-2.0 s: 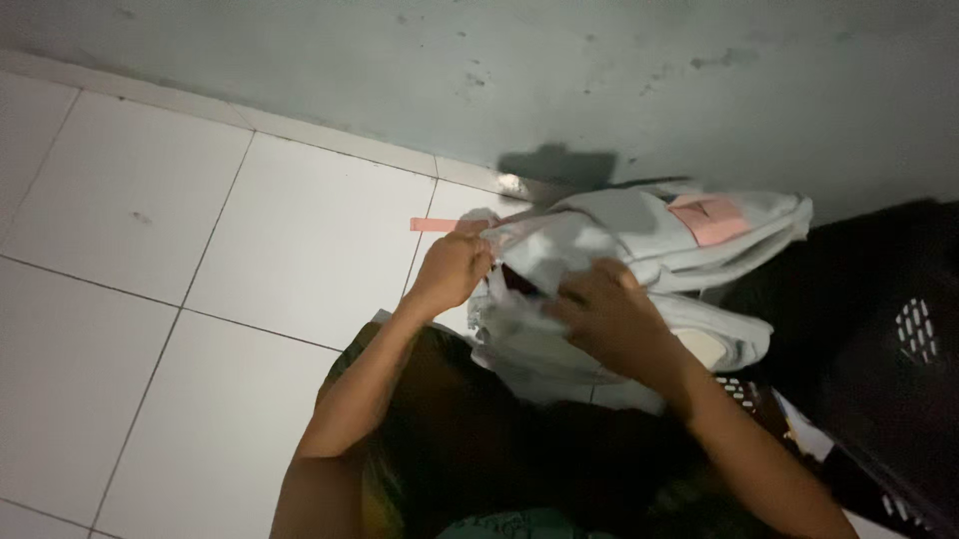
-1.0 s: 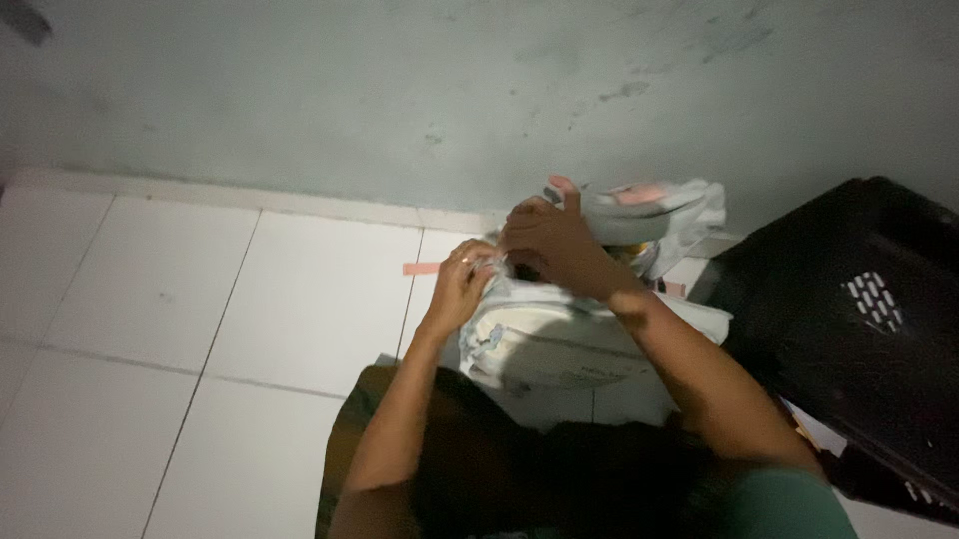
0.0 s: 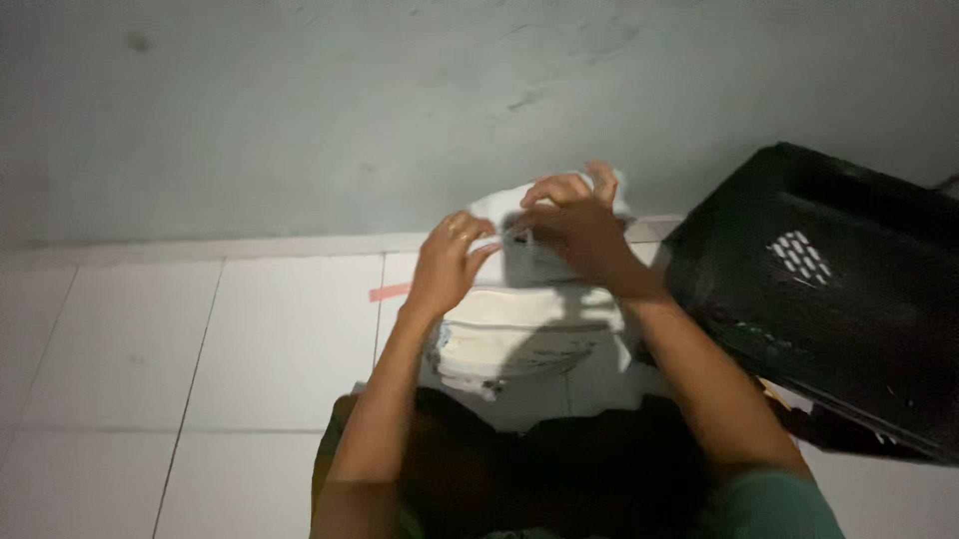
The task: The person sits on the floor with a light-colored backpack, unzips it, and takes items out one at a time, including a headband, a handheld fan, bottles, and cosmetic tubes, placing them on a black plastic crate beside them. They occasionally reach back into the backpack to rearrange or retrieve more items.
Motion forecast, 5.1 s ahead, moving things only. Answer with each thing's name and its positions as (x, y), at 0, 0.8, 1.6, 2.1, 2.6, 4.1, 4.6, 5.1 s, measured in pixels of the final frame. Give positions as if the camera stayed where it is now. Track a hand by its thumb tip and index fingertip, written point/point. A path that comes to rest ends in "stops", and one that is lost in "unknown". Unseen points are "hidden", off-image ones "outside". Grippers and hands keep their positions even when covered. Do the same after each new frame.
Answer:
light grey and cream backpack: (524, 284) (536, 251) (522, 293) (505, 296) (509, 300) (524, 309) (515, 296) (513, 291)
left hand: (494, 245)/(491, 228) (692, 216)/(692, 195) (629, 308)/(626, 289) (598, 293)/(608, 289) (615, 301)/(613, 272) (513, 263)/(522, 252) (497, 275)/(488, 257) (475, 225)/(474, 227)
right hand: (530, 234)/(522, 226) (638, 292)/(632, 286) (570, 323)/(589, 306) (599, 312)/(613, 299) (611, 297)/(612, 300) (537, 278)/(547, 267) (517, 266)/(515, 249) (530, 227)/(528, 215)

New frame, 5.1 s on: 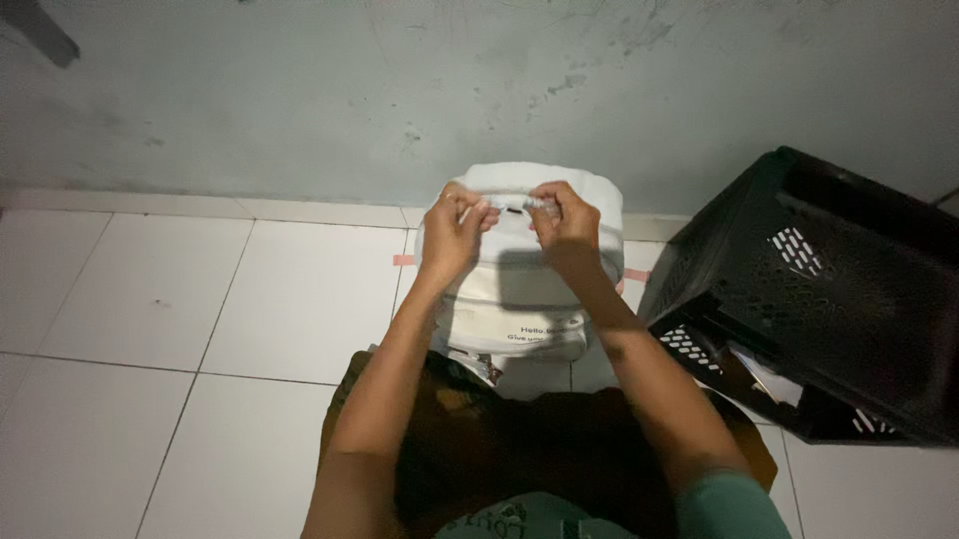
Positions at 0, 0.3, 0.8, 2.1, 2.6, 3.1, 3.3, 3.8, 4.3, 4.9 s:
light grey and cream backpack: (512, 266) (526, 259) (521, 250) (569, 179) (559, 207) (543, 217) (538, 221) (544, 221) (553, 226) (551, 227)
left hand: (482, 200)/(481, 203) (495, 199)/(504, 190) (459, 265)/(446, 244) (481, 156)/(445, 153) (478, 195)/(453, 194) (522, 311)/(519, 272) (516, 306)/(514, 268) (557, 186)/(556, 154) (518, 148)/(519, 142) (456, 148)/(449, 140)
right hand: (533, 208)/(533, 197) (550, 193)/(565, 171) (598, 264)/(605, 256) (680, 145)/(672, 138) (646, 188)/(650, 185) (552, 284)/(571, 254) (551, 287)/(566, 254) (579, 181)/(592, 164) (633, 149)/(631, 150) (678, 148)/(688, 130)

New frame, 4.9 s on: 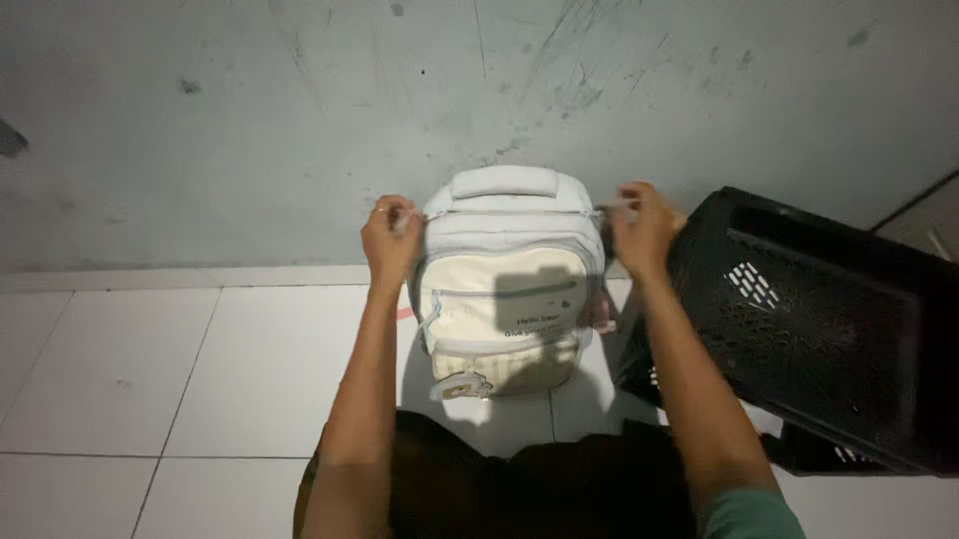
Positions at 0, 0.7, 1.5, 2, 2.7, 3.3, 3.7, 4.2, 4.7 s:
light grey and cream backpack: (508, 280) (502, 277) (502, 273) (502, 290) (501, 279) (492, 266) (485, 261) (490, 269) (494, 291)
left hand: (416, 212)/(409, 205) (398, 222)/(395, 228) (578, 250)/(570, 230) (519, 266)/(528, 256) (400, 243)/(403, 249) (405, 282)/(406, 287) (401, 286)/(395, 293) (437, 358)/(444, 352) (462, 408)/(455, 386)
right hand: (615, 205)/(622, 190) (613, 214)/(613, 213) (614, 237)/(621, 235) (597, 284)/(594, 286) (405, 245)/(422, 235) (395, 242)/(404, 236) (412, 293)/(401, 259) (517, 365)/(508, 342) (512, 398)/(514, 381)

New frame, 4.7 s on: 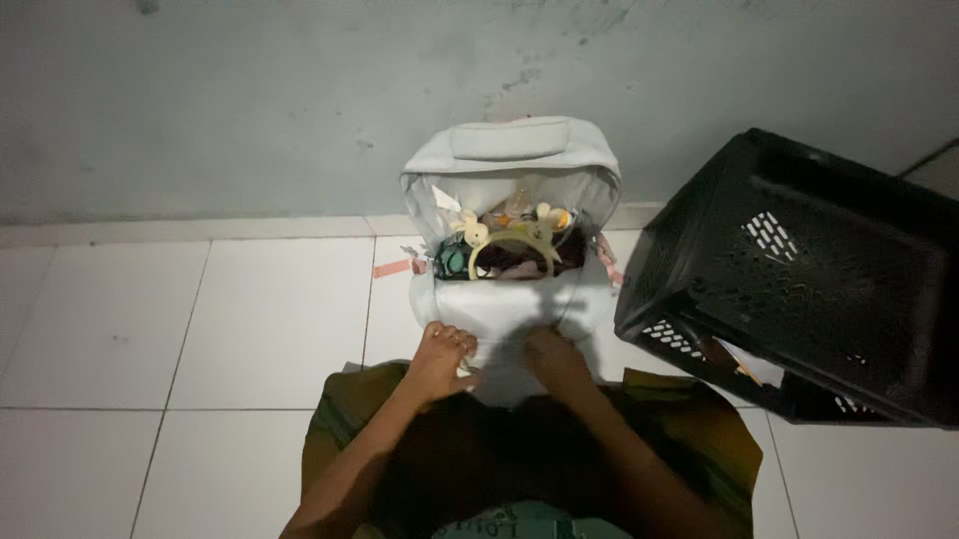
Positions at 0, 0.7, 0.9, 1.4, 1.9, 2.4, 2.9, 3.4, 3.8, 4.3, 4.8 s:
yellow bunny headband: (511, 247) (511, 247) (511, 247) (511, 247) (511, 247) (511, 247) (511, 247) (526, 264) (529, 257) (643, 216) (859, 180)
left hand: (479, 373)/(471, 350) (433, 287)/(413, 263) (425, 297)/(421, 298) (401, 302)/(411, 301) (408, 302)/(399, 284) (490, 336)/(499, 285) (493, 321)/(505, 299) (505, 357)/(516, 339) (500, 292)/(465, 263) (596, 262)/(590, 241) (788, 216)/(788, 170)
right hand: (530, 359)/(531, 342) (595, 320)/(609, 293) (611, 314)/(610, 309) (599, 292)/(585, 289) (617, 301)/(624, 300) (512, 330)/(517, 287) (539, 275)/(567, 256) (557, 262)/(573, 249) (570, 258)/(593, 240) (704, 252)/(718, 231) (923, 222)/(937, 220)

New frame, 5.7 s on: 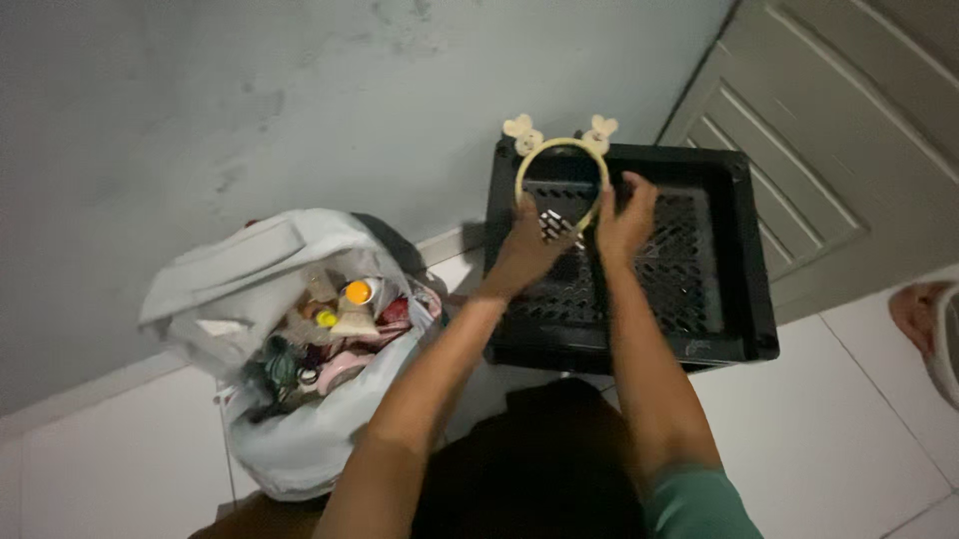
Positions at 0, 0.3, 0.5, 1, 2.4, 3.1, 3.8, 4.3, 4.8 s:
pink handheld fan: (343, 370) (343, 370) (343, 370) (338, 367) (287, 317) (538, 264) (550, 277) stops
left hand: (580, 233)/(524, 189) (489, 293)/(482, 282) (392, 338)/(385, 348) (329, 383)/(319, 375) (281, 346)/(280, 331) (511, 289)/(490, 239) (533, 298)/(511, 242) (530, 294)/(521, 250) (466, 329)/(437, 292)
right hand: (609, 183)/(629, 172) (535, 208)/(542, 201) (419, 279)/(425, 286) (344, 362)/(343, 339) (314, 361)/(322, 309) (572, 294)/(575, 261) (580, 302)/(576, 273) (576, 305)/(572, 275) (541, 294)/(538, 259)

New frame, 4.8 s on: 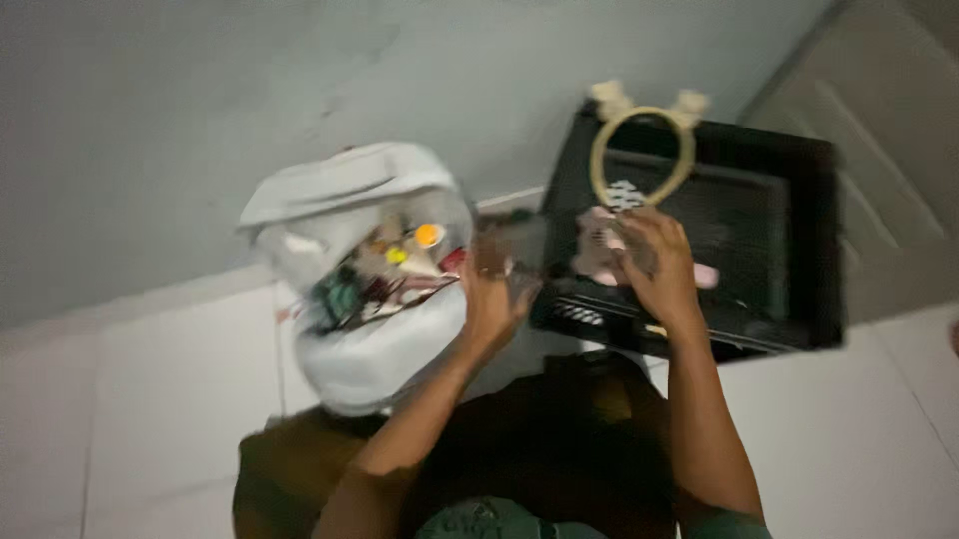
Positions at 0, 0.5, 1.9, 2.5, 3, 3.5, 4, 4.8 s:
white charger with black cable: hidden (374, 312) (381, 311) (396, 284) (404, 264) (375, 280) (366, 285) (388, 298)
left hand: (537, 285)/(514, 243) (381, 333)/(368, 329) (368, 320)/(323, 299) (374, 321)/(347, 292) (378, 316)/(353, 288) (406, 288)/(358, 241) (386, 289)/(388, 269) (406, 305)/(386, 268)
right hand: (624, 258)/(627, 222) (413, 315)/(404, 306) (395, 312)/(400, 300) (424, 289)/(427, 278) (433, 273)/(422, 268) (416, 300)/(411, 282) (424, 278)/(407, 258) (477, 311)/(464, 294)

